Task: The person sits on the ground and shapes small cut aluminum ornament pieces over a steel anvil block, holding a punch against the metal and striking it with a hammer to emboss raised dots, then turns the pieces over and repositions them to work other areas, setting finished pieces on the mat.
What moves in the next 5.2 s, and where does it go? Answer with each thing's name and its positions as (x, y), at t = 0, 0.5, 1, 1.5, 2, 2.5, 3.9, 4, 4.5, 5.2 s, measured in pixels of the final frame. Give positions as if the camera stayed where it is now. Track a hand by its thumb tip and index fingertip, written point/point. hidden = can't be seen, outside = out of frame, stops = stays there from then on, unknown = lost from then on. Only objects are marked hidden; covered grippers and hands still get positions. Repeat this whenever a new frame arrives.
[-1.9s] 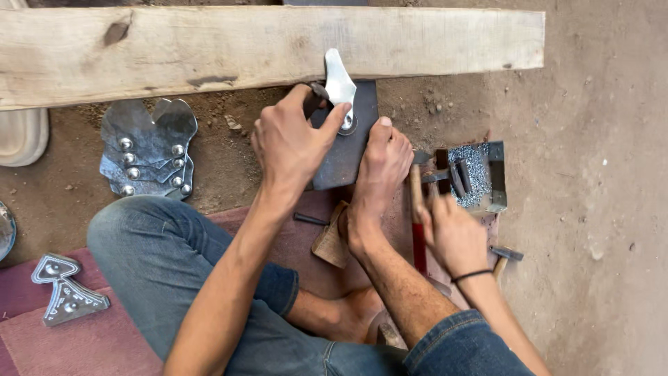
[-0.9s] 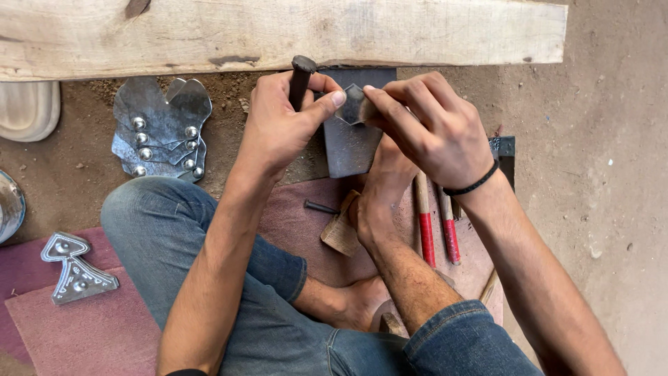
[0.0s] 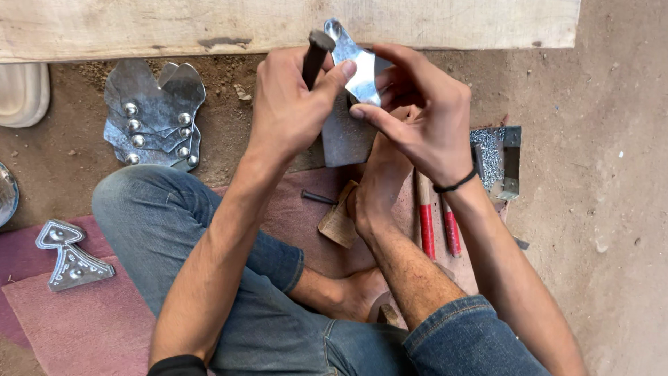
small shiny aluminum ornament piece: (355, 65) (364, 76) (366, 73) (371, 83) (374, 99) (377, 111) (350, 91) stops
thick dark steel punch: (315, 59) (326, 49) (317, 62) hidden hidden hidden (388, 84) (387, 87) (387, 79) (378, 83)
large hammer with red grip: (425, 207) (425, 207) (425, 207) (425, 207) (425, 207) (425, 207) (577, 174) (500, 138) (505, 147) (562, 178)
left hand: (347, 69)/(327, 96) (348, 66)/(325, 83) (345, 64)/(329, 74) (349, 58)/(323, 84) (368, 83)/(378, 82) (377, 97)/(377, 89) (382, 93)/(384, 67) (383, 90)/(387, 66) (383, 88)/(382, 75) (383, 82)/(382, 82)
right hand: (355, 108)/(381, 48) (370, 90)/(374, 53) (369, 72)/(370, 52) (367, 72)/(374, 72) (375, 74)/(385, 85) (403, 82)/(407, 86) (456, 156)/(451, 150) (483, 166)/(475, 158) (466, 151)/(461, 143) (392, 116)/(399, 102)

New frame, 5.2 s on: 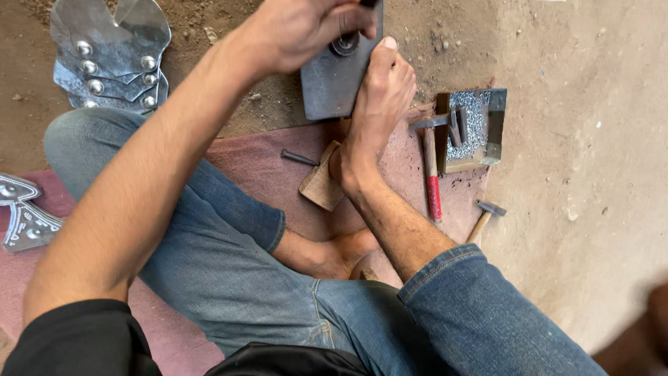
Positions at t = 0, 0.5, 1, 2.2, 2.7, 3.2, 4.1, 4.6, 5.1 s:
small shiny aluminum ornament piece: outside outside outside outside (235, 64) (208, 86) (214, 89) stops
small shiny aluminum ornament piece: hidden hidden hidden hidden hidden hidden outside outside (351, 53)
thick dark steel punch: (363, 10) outside (372, 9) hidden (284, 186) stops
large hammer with red grip: (549, 118) (599, 141) (523, 129) (461, 139) stops
left hand: (369, 18)/(368, 20) outside outside/(358, 2) (284, 124)/(274, 118) (251, 78)/(255, 74) (214, 86)/(199, 83) outside outside (339, 54)/(340, 32)
right hand: (378, 64)/(385, 48) (519, 194)/(495, 175) (378, 69)/(385, 75) (361, 32)/(368, 25) (299, 96)/(301, 76) (306, 87)/(312, 77) (319, 100)/(324, 90) (381, 60)/outside (372, 86)/(393, 23)

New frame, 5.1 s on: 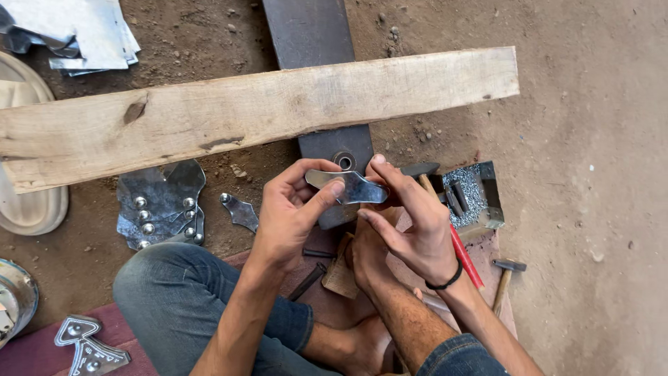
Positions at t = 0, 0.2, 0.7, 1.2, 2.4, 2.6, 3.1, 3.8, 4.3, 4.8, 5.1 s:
small shiny aluminum ornament piece: (350, 188) (351, 191) (356, 190) (321, 163) (322, 177) (322, 178) (327, 177) (312, 178) (313, 169) (336, 132) (335, 137)
left hand: (340, 190)/(338, 171) (341, 192)/(340, 170) (340, 194)/(346, 176) (302, 170)/(310, 155) (302, 173)/(301, 150) (311, 173)/(315, 162) (324, 186)/(320, 158) (312, 176)/(308, 158) (316, 169)/(314, 148) (333, 130)/(324, 119) (332, 131)/(321, 120)
right hand: (370, 209)/(378, 166) (377, 198)/(377, 175) (384, 191)/(378, 178) (344, 168)/(339, 155) (335, 194)/(332, 160) (337, 195)/(336, 161) (343, 190)/(336, 170) (334, 203)/(334, 171) (333, 202)/(338, 176) (351, 140)/(348, 138) (347, 134)/(347, 139)

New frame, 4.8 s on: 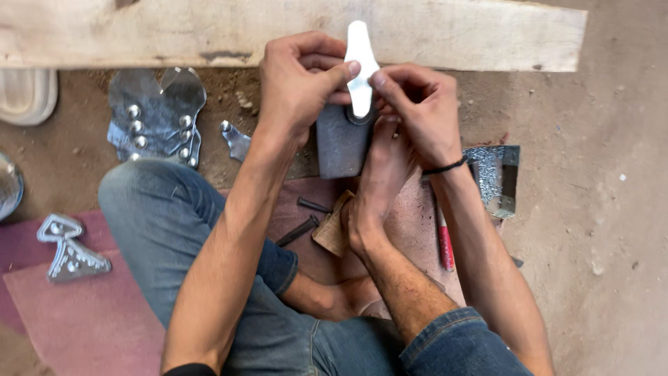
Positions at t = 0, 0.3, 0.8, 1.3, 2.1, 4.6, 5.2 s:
small shiny aluminum ornament piece: (360, 68) (362, 79) (366, 84) (370, 90) (375, 96) (360, 112) (358, 78)
thick dark steel punch: (297, 231) (297, 231) (297, 231) (297, 231) (297, 231) (312, 162) (375, 109)
left hand: (357, 64)/(349, 49) (356, 66)/(346, 52) (363, 77)/(362, 79) (350, 62)/(346, 60) (357, 70)/(354, 65) (320, 185)/(324, 167) (367, 118)/(377, 94)
right hand: (376, 81)/(373, 79) (372, 75)/(371, 82) (388, 88)/(393, 83) (378, 88)/(386, 81) (383, 90)/(388, 77) (369, 99)/(388, 103) (375, 89)/(390, 78)

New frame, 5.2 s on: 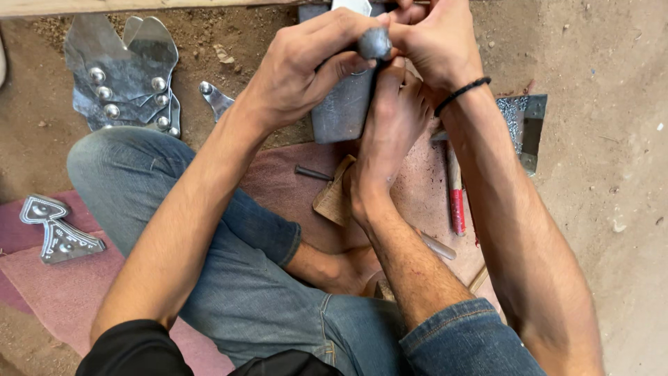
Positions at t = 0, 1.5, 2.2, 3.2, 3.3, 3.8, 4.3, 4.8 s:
small shiny aluminum ornament piece: (352, 7) outside stops
thick dark steel punch: (373, 46) (389, 29) (393, 21) (386, 3) (385, 4) (396, 41) (396, 36) outside
large hammer with red grip: hidden (492, 118) hidden (486, 133) (503, 140) (619, 241) (584, 105) (505, 128)
left hand: (364, 60)/(375, 25) (370, 51)/(382, 11) (367, 41)/(376, 14) (382, 25)/(393, 1) (386, 22)/outside (374, 58)/(399, 27) (371, 59)/(396, 25) outside
right hand: (375, 24)/(394, 9) (472, 208)/(481, 200) (384, 75)/(388, 64) (465, 200)/(452, 208) (475, 186)/(456, 195) (387, 100)/(393, 87) (389, 89)/(394, 74) (434, 157)/(433, 156)

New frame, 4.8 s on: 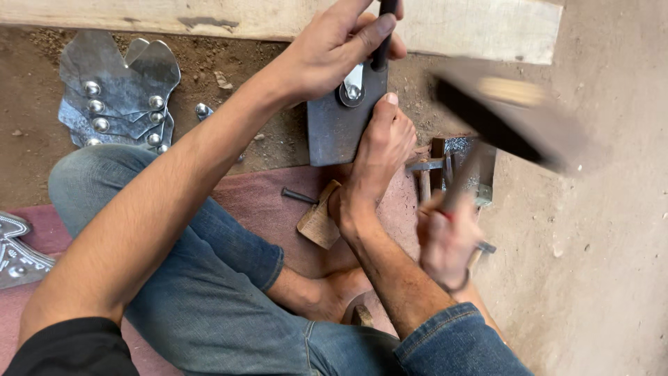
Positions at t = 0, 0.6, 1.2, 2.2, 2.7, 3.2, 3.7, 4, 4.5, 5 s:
small shiny aluminum ornament piece: (354, 79) (354, 79) (354, 79) (349, 83) (338, 114) (348, 82) (333, 60) (347, 61) stops
thick dark steel punch: (383, 33) (380, 39) (377, 27) (298, 74) (288, 83) (266, 53) (292, 54) (313, 46) (295, 43) (294, 45)
large hammer with red grip: (475, 162) (471, 182) (429, 144) (408, 203) stops
left hand: (393, 22)/(401, 13) (382, 15)/(392, 41) outside (328, 76)/(327, 78) (323, 102)/(316, 100) (333, 60)/(307, 54) (332, 51)/(317, 85) (346, 52)/(333, 71) (337, 51)/(328, 51) (337, 51)/(329, 55)
right hand: (415, 185)/(413, 184) (427, 209)/(420, 208) (407, 178)/(408, 182) (370, 106)/(364, 62) (365, 134)/(357, 93) (368, 99)/(365, 88) (340, 102)/(359, 70) (359, 74)/(361, 47) (355, 66)/(359, 48) (353, 66)/(358, 50)

